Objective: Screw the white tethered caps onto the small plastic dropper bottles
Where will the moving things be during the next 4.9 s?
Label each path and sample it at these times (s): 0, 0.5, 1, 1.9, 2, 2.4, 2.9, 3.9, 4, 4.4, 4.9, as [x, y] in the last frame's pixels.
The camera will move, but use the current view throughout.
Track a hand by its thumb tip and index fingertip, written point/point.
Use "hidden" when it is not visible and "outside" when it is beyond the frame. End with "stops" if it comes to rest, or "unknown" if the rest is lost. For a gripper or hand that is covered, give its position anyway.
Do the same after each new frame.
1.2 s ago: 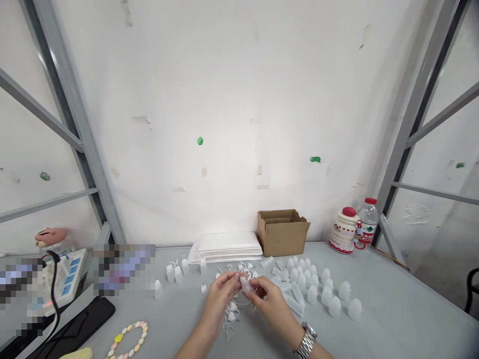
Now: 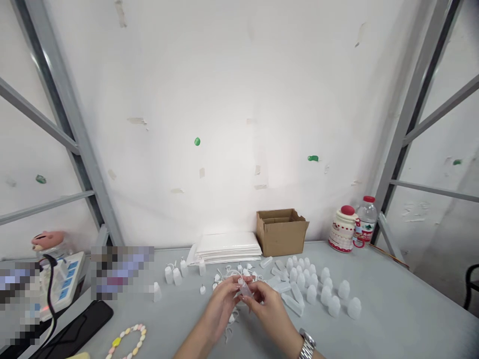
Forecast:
small translucent dropper bottle: [245, 289] [244, 291] [243, 294] [244, 296] [245, 293] [243, 292] [237, 278] [239, 284] [242, 284] [242, 284] [242, 289]
white tethered cap: [240, 281] [241, 280] [242, 279] [241, 280] [239, 280] [238, 280] [233, 269] [241, 273] [245, 274] [245, 274] [254, 284]
left hand: [241, 287]/[248, 281] [241, 283]/[250, 281] [239, 282]/[251, 280] [237, 282]/[251, 279] [234, 281]/[248, 279] [241, 279]/[249, 277] [242, 277]/[246, 273] [246, 286]/[239, 273] [247, 289]/[238, 274] [244, 286]/[240, 275] [247, 287]/[240, 280]
right hand: [243, 295]/[243, 295] [241, 293]/[239, 297] [245, 293]/[241, 301] [248, 293]/[242, 300] [249, 290]/[243, 296] [245, 296]/[242, 295] [251, 278]/[243, 293] [263, 282]/[267, 290] [262, 277]/[266, 286] stops

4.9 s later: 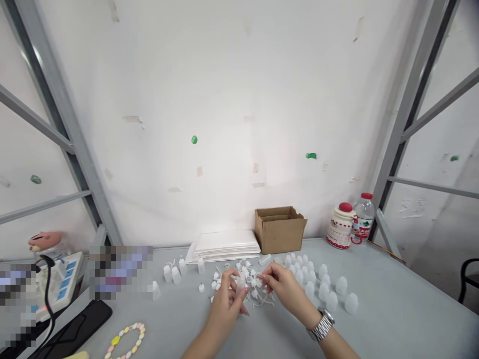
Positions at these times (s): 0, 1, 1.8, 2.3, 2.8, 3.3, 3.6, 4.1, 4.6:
small translucent dropper bottle: [240, 286] [247, 291] [249, 290] [252, 290] [246, 290] stops
left hand: [246, 284]/[239, 277] [252, 295]/[243, 272] [250, 296]/[244, 291] [247, 301]/[246, 297] [244, 296]/[245, 296] [238, 291]/[243, 297] [237, 294]/[243, 298] [235, 293]/[243, 298] [237, 295]/[234, 265]
right hand: [259, 272]/[265, 281] [259, 270]/[264, 279] [257, 272]/[262, 280] [256, 277]/[261, 284] [256, 285]/[253, 285] [256, 286]/[258, 293] [254, 289]/[255, 295] [254, 285]/[255, 295] [257, 291]/[255, 297]

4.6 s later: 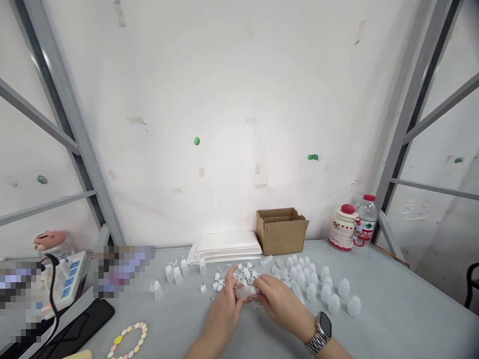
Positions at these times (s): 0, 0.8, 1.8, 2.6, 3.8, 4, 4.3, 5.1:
left hand: [238, 296]/[236, 266] [247, 292]/[249, 284] [253, 299]/[252, 293] [247, 291]/[247, 286] [251, 293]/[250, 291] stops
right hand: [258, 293]/[257, 298] [258, 269]/[257, 288] [262, 268]/[263, 275] [265, 264]/[263, 264] [262, 269]/[266, 282] stops

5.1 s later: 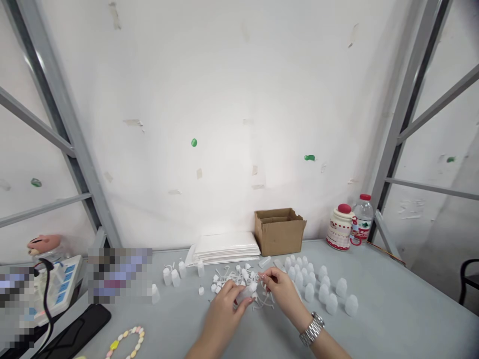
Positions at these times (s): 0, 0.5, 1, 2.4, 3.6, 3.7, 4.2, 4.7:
small translucent dropper bottle: [246, 293] [246, 292] [246, 296] [179, 285] stops
white tethered cap: [253, 286] [253, 285] [253, 289] [175, 275] stops
left hand: [248, 296]/[248, 292] [247, 296]/[247, 290] [248, 299]/[249, 299] [180, 290]/[178, 276] [180, 283]/[169, 273] [182, 284]/[170, 274] [223, 269]/[224, 263] [235, 287]/[232, 286]
right hand: [260, 273]/[262, 282] [259, 272]/[263, 283] [258, 274]/[263, 285] [251, 281]/[248, 281] [249, 289]/[244, 291] [252, 283]/[249, 283] [284, 281]/[271, 278] [285, 283]/[275, 285]

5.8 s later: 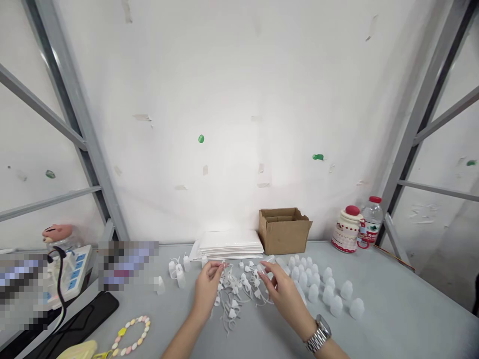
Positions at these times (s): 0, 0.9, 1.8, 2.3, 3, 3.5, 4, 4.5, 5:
small translucent dropper bottle: [262, 271] [255, 284] [246, 287] [246, 286] [248, 285] [248, 288] stops
white tethered cap: [222, 267] [232, 271] [240, 274] [242, 277] [245, 276] [244, 279] stops
left hand: [224, 263]/[223, 267] [232, 267]/[231, 263] [240, 275]/[241, 270] [240, 275]/[241, 272] [243, 279]/[247, 272] [242, 278]/[247, 277] [241, 277]/[247, 277] [243, 280]/[251, 280] [241, 283]/[251, 283]
right hand: [262, 273]/[259, 265] [256, 278]/[250, 283] [243, 291]/[244, 296] [243, 290]/[245, 295] [246, 291]/[243, 290] [243, 295]/[243, 295] [243, 294]/[242, 298] [244, 293]/[242, 297] [245, 296]/[243, 302]

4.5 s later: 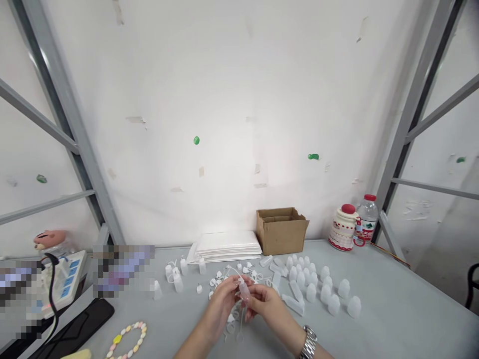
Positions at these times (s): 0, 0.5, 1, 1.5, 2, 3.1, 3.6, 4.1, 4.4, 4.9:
right hand: [241, 295]/[240, 299] [243, 298]/[241, 304] [244, 297]/[241, 304] [244, 295]/[242, 303] [241, 298]/[239, 303] [245, 296]/[239, 304] [246, 294]/[244, 302] [251, 286]/[242, 295] [250, 286]/[243, 297] [248, 290]/[244, 296]

